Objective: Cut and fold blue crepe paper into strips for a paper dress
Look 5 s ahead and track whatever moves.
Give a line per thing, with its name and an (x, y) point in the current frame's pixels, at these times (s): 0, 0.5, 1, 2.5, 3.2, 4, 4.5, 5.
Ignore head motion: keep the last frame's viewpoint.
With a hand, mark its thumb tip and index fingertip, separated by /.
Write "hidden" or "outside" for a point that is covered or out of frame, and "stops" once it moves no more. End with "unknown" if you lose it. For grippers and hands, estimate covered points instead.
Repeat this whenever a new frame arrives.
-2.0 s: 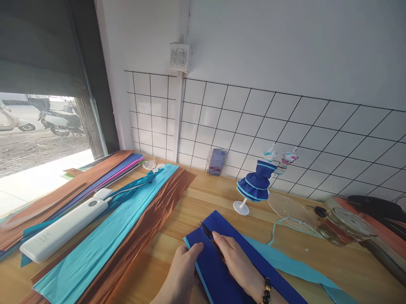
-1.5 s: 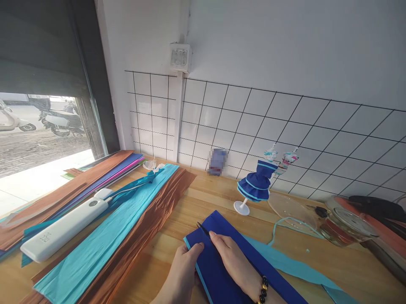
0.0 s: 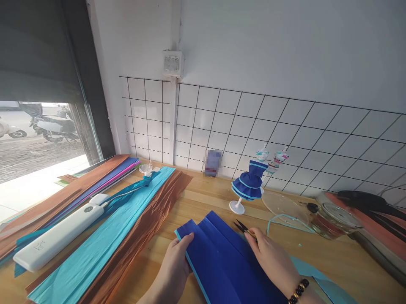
yellow and black thread snips: (247, 231) (270, 247) stops
blue paper strip with turquoise trim: (202, 269) (203, 265) (218, 290) (203, 252) (268, 253) (282, 262) (298, 261) (269, 268)
left hand: (197, 232)/(201, 236) (197, 227)/(204, 235) (230, 271)/(236, 284) (194, 227)/(194, 234) (186, 220)/(183, 229) (213, 256)/(213, 228) (224, 276)/(224, 251) outside/(238, 279)
right hand: (248, 236)/(247, 238) (242, 251)/(238, 241) (205, 246)/(205, 252) unknown

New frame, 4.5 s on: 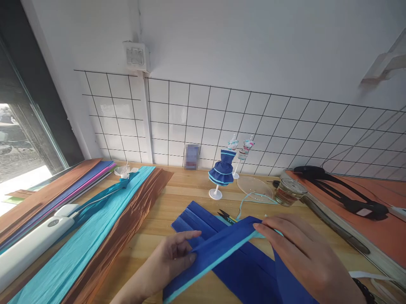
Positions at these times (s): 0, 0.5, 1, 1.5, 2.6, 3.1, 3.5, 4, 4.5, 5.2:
blue paper strip with turquoise trim: (254, 226) (233, 238) (210, 247) (204, 239) (161, 214) (142, 199) (161, 204) (157, 204) (156, 211) (159, 210)
wide dark blue crepe paper sheet: (247, 270) (247, 270) (247, 270) (247, 270) (270, 283) (286, 249) (301, 219) (277, 226) stops
left hand: (198, 254)/(201, 234) (203, 276)/(211, 254) (193, 251)/(199, 267) (190, 246)/(190, 256) (146, 215)/(159, 213) (127, 205)/(136, 208) (162, 218)/(169, 208) (166, 215)/(170, 213) (185, 227)/(185, 231) (190, 229)/(184, 232)
right hand: (275, 241)/(256, 230) (251, 246)/(235, 239) (253, 253)/(238, 241) (307, 250)/(299, 238) (284, 270)/(279, 265) (289, 228)/(284, 228) (299, 206)/(293, 208) (193, 260)/(190, 249) (187, 248)/(185, 255) (187, 248)/(188, 258)

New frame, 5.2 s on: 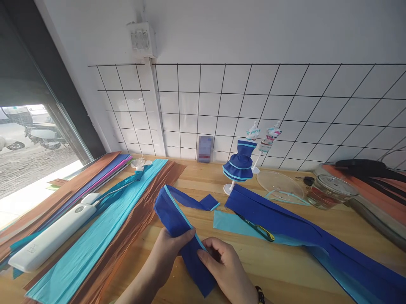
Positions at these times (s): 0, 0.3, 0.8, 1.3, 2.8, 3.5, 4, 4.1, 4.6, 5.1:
blue paper strip with turquoise trim: (167, 205) (167, 205) (164, 203) (161, 202) (162, 201) (162, 199) (164, 200) (162, 203) (162, 214) (161, 215)
left hand: (199, 229)/(193, 231) (197, 228)/(192, 228) (196, 234)/(190, 218) (190, 224)/(184, 212) (194, 228)/(189, 217) (192, 225)/(188, 219) (197, 232)/(194, 224) (198, 233)/(194, 225) (195, 231)/(190, 222) (194, 229)/(190, 222)

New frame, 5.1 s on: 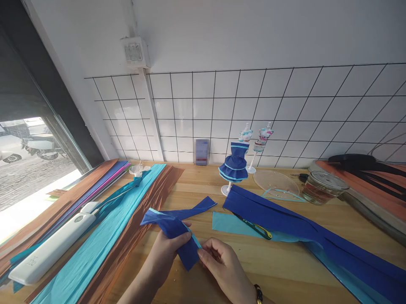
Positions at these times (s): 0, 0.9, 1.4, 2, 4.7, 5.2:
blue paper strip with turquoise trim: (160, 220) (160, 219) (160, 219) (158, 215) (232, 231) (223, 231)
left hand: (192, 231)/(188, 225) (191, 230)/(187, 224) (194, 233)/(190, 226) (165, 212)/(171, 208) unknown
right hand: (197, 248)/(203, 261) (200, 245)/(200, 260) (199, 246)/(199, 257) (201, 250)/(212, 264) (290, 193)/(284, 189) (310, 212)/(301, 208)

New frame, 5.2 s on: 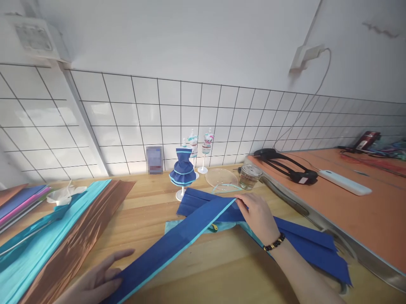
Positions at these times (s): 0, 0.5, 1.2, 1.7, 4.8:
right hand: (240, 200)/(234, 199) (236, 208)/(231, 210) (234, 209)/(228, 208) (238, 203)/(236, 200) unknown

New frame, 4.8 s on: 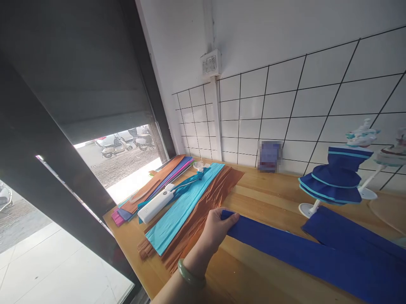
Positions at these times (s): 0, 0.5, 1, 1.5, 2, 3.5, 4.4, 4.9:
blue paper strip with turquoise trim: (317, 256) (322, 264) (318, 272) (298, 251) (364, 299) (315, 267) (307, 268) (331, 283)
mini mannequin in blue paper dress: (333, 180) (333, 180) (333, 180) (333, 180) (333, 180) (333, 180) (333, 180) (325, 181)
left hand: (241, 214)/(238, 220) (240, 215)/(238, 222) (247, 220)/(247, 224) (242, 214)/(241, 216) (244, 216)/(240, 215) (238, 209)/(237, 215) (237, 210)/(232, 217) (235, 210)/(233, 217)

